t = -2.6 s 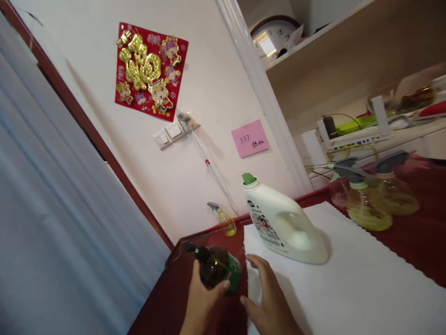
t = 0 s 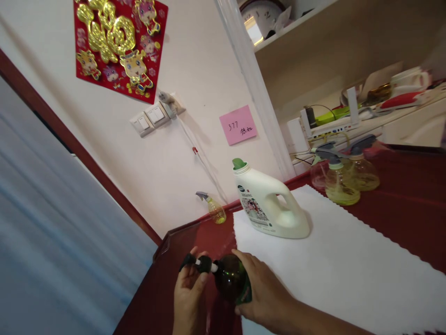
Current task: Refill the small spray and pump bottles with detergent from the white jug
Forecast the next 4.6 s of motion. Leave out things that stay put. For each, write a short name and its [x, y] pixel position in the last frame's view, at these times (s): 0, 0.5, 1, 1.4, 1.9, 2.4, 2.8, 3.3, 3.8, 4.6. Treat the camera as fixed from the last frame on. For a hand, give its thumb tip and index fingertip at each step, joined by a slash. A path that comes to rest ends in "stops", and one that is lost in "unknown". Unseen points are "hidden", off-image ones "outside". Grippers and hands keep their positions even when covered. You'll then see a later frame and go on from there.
dark green round bottle: [233, 279] [234, 277] [236, 269] [242, 260] [242, 271] [252, 270] [251, 270] [253, 270] stops
black pump head with white tube: [199, 264] [180, 261] [179, 266] [202, 277] [190, 300] stops
white detergent jug with green spout: [268, 204] [268, 204] [268, 204] [268, 204] [268, 204] [266, 210] [266, 214] [303, 237] [303, 235] [291, 242]
left hand: [204, 268]/[192, 250] [175, 262]/[171, 252] [181, 262]/[178, 254] [207, 277]/[209, 263] [227, 274]/[217, 250] [256, 293]/[237, 251] stops
right hand: [241, 313]/[232, 252] [240, 312]/[232, 252] [242, 298]/[237, 244] [246, 286]/[244, 241] [239, 253]/[241, 223] [269, 192]/[274, 190] [265, 193]/[276, 181] [291, 222]/[293, 197] [305, 248]/[293, 216] [290, 256]/[277, 230]

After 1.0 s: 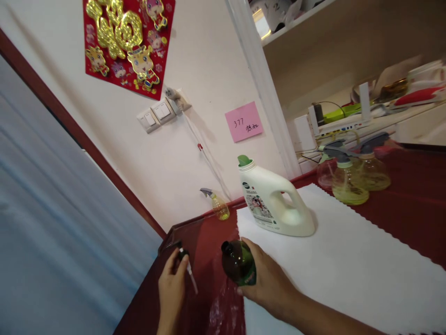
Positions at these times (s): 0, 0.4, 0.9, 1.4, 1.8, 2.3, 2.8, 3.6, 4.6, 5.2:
dark green round bottle: [239, 263] [245, 255] [246, 265] [255, 264] [254, 265] [256, 265] stops
black pump head with white tube: [183, 258] [206, 269] [195, 290] stops
white detergent jug with green spout: [274, 201] [274, 201] [274, 201] [270, 207] [271, 211] [309, 232] [309, 230] [298, 236] [302, 230] [308, 226]
left hand: [186, 254]/[182, 247] [210, 270]/[212, 257] [230, 268]/[220, 244] [258, 287]/[241, 246] [260, 287]/[241, 247] [258, 287]/[243, 246] stops
right hand: [245, 290]/[240, 239] [249, 280]/[247, 237] [243, 248]/[246, 218] [274, 188]/[279, 187] [270, 189]/[281, 178] [297, 218]/[300, 194] [311, 244]/[299, 213] [296, 251]/[282, 225] [298, 246]/[283, 225] [305, 240]/[287, 223]

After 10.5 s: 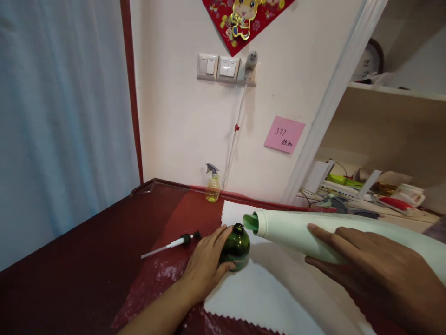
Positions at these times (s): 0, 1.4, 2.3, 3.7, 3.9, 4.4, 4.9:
black pump head with white tube: [180, 241] [180, 241] [184, 235] [228, 210] [228, 213] [226, 215] [229, 217]
white detergent jug with green spout: [343, 244] [258, 198] [262, 201] stops
left hand: [228, 265]/[231, 229] [220, 253]/[222, 225] [191, 237]/[191, 228] [248, 214]/[236, 208] [248, 222]/[235, 214] stops
right hand: [324, 256]/[313, 230] [278, 207]/[281, 198] [236, 249]/[237, 221] stops

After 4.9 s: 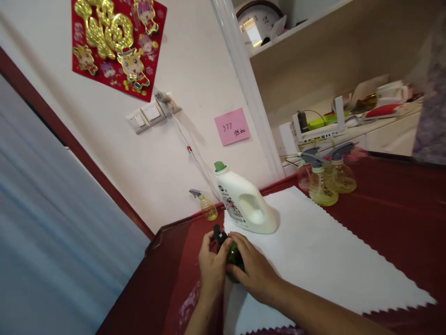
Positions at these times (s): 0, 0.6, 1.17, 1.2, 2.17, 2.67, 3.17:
left hand: [227, 237]/[220, 234] [224, 238]/[216, 232] [220, 238]/[220, 231] [220, 238]/[218, 231] [224, 239]/[222, 234] [224, 241]/[220, 237] [207, 241]/[207, 239]

